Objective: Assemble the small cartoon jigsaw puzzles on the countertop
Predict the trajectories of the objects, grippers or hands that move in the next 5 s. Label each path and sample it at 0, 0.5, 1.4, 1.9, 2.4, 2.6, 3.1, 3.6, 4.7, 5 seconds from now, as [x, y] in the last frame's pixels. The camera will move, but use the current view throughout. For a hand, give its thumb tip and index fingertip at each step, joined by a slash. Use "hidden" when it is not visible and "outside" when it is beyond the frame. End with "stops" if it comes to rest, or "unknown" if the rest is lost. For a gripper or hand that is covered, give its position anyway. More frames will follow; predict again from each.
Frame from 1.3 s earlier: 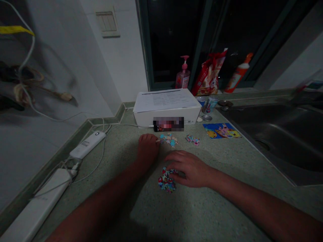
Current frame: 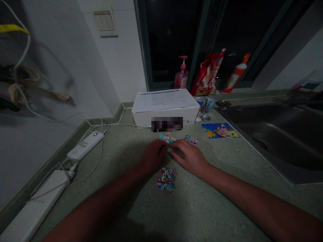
light blue patterned puzzle piece: [169, 151] [170, 149] [171, 147] [171, 147] [178, 141] [188, 135] [189, 138] hidden hidden hidden
left hand: [166, 147]/[169, 147] [165, 148]/[168, 146] [167, 149]/[168, 146] [167, 149]/[168, 146] [166, 148]/[168, 144] [163, 145]/[165, 142] [162, 145]/[165, 141] [163, 145]/[165, 141] stops
right hand: [173, 153]/[170, 148] [173, 152]/[172, 150] [175, 149]/[172, 146] [175, 150]/[171, 144] [181, 143]/[178, 139] [189, 137]/[189, 135] [190, 139]/[191, 138] [173, 146]/[169, 141] [173, 145]/[172, 145] [174, 143]/[173, 143]

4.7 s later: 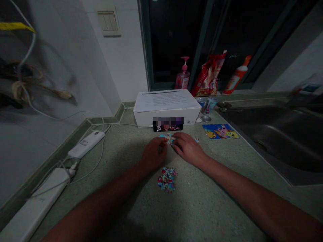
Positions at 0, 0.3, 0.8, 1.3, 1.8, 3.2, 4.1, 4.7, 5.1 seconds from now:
turquoise puzzle piece: [173, 142] [172, 142] [170, 143] [171, 144] [171, 145] [172, 146] [165, 178] stops
right hand: [174, 145]/[172, 145] [174, 143]/[173, 143] [172, 148]/[170, 147] [173, 147]/[172, 148] [173, 148]/[172, 147] [173, 149]/[171, 145] [170, 185]/[164, 175] [169, 169]/[167, 166] [173, 155]/[169, 154]

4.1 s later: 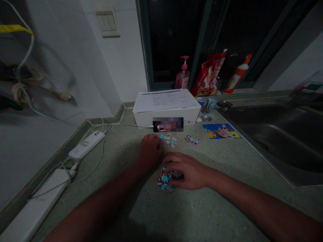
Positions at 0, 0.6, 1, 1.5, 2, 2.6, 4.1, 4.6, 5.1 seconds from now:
blue and pink puzzle piece: hidden hidden hidden [169, 148] [169, 150] [189, 135] hidden hidden hidden
left hand: [159, 144]/[162, 140] [160, 145]/[161, 143] [161, 146]/[163, 145] [165, 150]/[166, 149] [166, 150]/[166, 149] [164, 146]/[166, 143] [160, 143]/[163, 140] stops
right hand: [169, 185]/[164, 175] [169, 169]/[167, 166] [172, 155]/[169, 154] [173, 153]/[169, 149] [172, 154]/[168, 149] [190, 137]/[189, 134] [177, 145]/[175, 141] [178, 144]/[177, 143] [179, 145]/[177, 145]

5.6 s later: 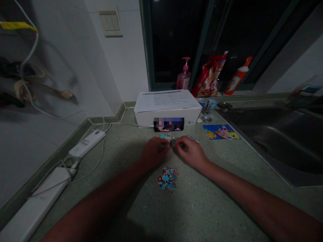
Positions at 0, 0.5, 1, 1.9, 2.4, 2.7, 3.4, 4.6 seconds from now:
left hand: [167, 147]/[168, 144] [166, 148]/[168, 147] [165, 146]/[167, 145] [160, 142]/[163, 139] [162, 145]/[166, 142] [166, 149]/[169, 145] [165, 147]/[166, 145] [164, 143]/[165, 142]
right hand: [178, 145]/[175, 146] [174, 149]/[171, 148] [173, 151]/[170, 148] [173, 147]/[176, 146] [176, 146]/[176, 145] [175, 149]/[174, 149] [174, 149]/[170, 146] [177, 144]/[174, 139]

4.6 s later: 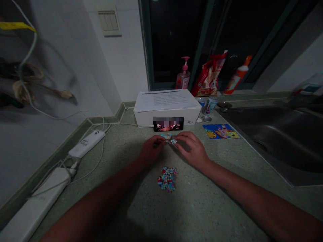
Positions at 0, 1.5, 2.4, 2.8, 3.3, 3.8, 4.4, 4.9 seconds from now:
right hand: [177, 143]/[173, 139] [174, 146]/[172, 141] [173, 146]/[173, 144] [174, 146]/[173, 147] [173, 146]/[172, 145] [174, 145]/[173, 143] [173, 146]/[171, 140] [173, 148]/[171, 143]

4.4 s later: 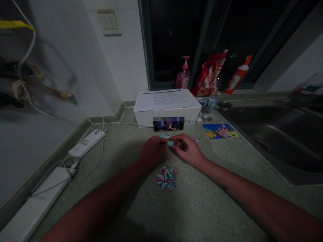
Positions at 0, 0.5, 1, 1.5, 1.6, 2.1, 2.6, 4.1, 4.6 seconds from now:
turquoise puzzle piece: [171, 143] [171, 145] [177, 139] [192, 137] [192, 137] hidden hidden [193, 139] [193, 139]
peach and cream puzzle piece: hidden hidden hidden [174, 138] [174, 138] [174, 138] [172, 138] [169, 143] [170, 146]
right hand: [173, 146]/[171, 140] [173, 148]/[171, 143] [180, 141]/[179, 137] [194, 138]/[194, 137] [195, 138]/[193, 136] [178, 144]/[173, 139] [176, 144]/[172, 139] [174, 148]/[168, 147] [173, 146]/[171, 146]

